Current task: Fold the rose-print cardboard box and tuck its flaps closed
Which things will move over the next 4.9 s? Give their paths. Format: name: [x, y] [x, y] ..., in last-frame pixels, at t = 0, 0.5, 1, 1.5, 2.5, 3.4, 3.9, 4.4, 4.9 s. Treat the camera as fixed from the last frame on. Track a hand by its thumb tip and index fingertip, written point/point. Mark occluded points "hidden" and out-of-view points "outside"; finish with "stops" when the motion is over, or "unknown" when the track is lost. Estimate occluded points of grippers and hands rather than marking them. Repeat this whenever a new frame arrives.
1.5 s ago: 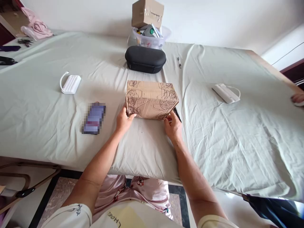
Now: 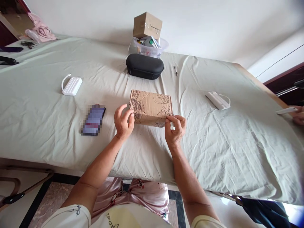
left hand: [132, 114]/[133, 111] [129, 113]/[130, 108] [132, 115]/[128, 110] [128, 117]/[127, 108] [129, 112]/[127, 108] [142, 120]/[146, 113] [144, 121]/[151, 114] [132, 115]/[133, 106] [133, 113]/[128, 106]
right hand: [167, 120]/[166, 118] [167, 117]/[169, 115] [159, 122]/[164, 123] [160, 122]/[165, 123] [165, 120]/[168, 113] [165, 122]/[162, 116] [163, 124]/[158, 116] [170, 119]/[176, 111] [159, 123]/[162, 121]

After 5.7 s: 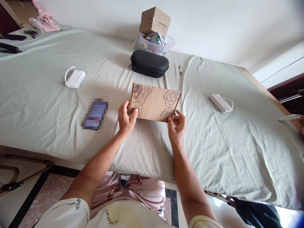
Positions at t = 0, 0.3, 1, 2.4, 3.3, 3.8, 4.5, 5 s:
rose-print cardboard box: [154, 103] [150, 107] [154, 104] [152, 100] stops
left hand: [135, 109]/[129, 101] [137, 110]/[133, 100] [150, 122]/[149, 110] [141, 121]/[135, 115] [141, 122]/[137, 115] [140, 122]/[136, 116] [138, 121]/[137, 116] [141, 121]/[135, 116]
right hand: [169, 117]/[174, 111] [169, 121]/[165, 118] [163, 119]/[161, 116] [157, 122]/[159, 125] [154, 122]/[161, 125] [154, 123]/[161, 127] stops

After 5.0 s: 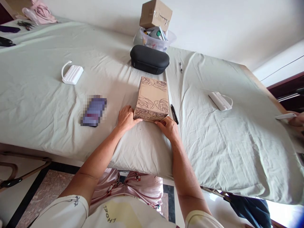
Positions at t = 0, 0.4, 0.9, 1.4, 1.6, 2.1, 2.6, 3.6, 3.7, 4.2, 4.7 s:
rose-print cardboard box: [152, 99] [152, 99] [151, 98] [152, 99] [152, 99] [147, 99] [153, 104] [151, 100] [150, 100] [145, 104] [150, 104]
left hand: [140, 119]/[135, 113] [138, 118]/[136, 114] [137, 118]/[135, 114] [147, 117]/[144, 101] [148, 118]/[149, 107] [148, 118]/[143, 107] [141, 117]/[145, 113] [134, 112]/[129, 99] [134, 112]/[127, 98] [129, 105]/[122, 94] [145, 122]/[144, 102]
right hand: [155, 120]/[161, 125] [155, 120]/[161, 125] [155, 120]/[161, 125] [159, 118]/[167, 105] [158, 118]/[160, 108] [151, 124]/[148, 114] [168, 115]/[168, 109] [159, 120]/[163, 121] [157, 121]/[162, 122] [144, 129]/[144, 130] [148, 128]/[145, 126]

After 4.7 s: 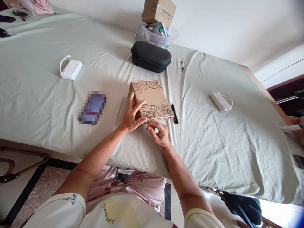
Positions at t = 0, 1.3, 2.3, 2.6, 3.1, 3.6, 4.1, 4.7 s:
left hand: [146, 120]/[144, 100] [141, 111]/[142, 102] [144, 115]/[131, 94] [142, 118]/[134, 105] [141, 114]/[135, 108] [135, 114]/[135, 111] [134, 115]/[134, 111] [145, 112]/[136, 94]
right hand: [147, 126]/[145, 124] [169, 114]/[165, 115] [156, 119]/[161, 121] [156, 120]/[160, 122] [156, 120]/[158, 122] [156, 120]/[158, 123] [161, 116]/[170, 105] [160, 118]/[162, 110]

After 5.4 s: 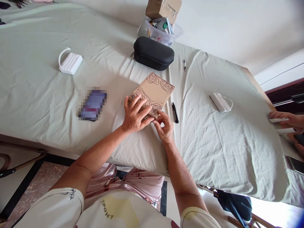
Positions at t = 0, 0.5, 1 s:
right hand: [153, 120]/[156, 111] [150, 119]/[164, 103] [146, 120]/[161, 104]

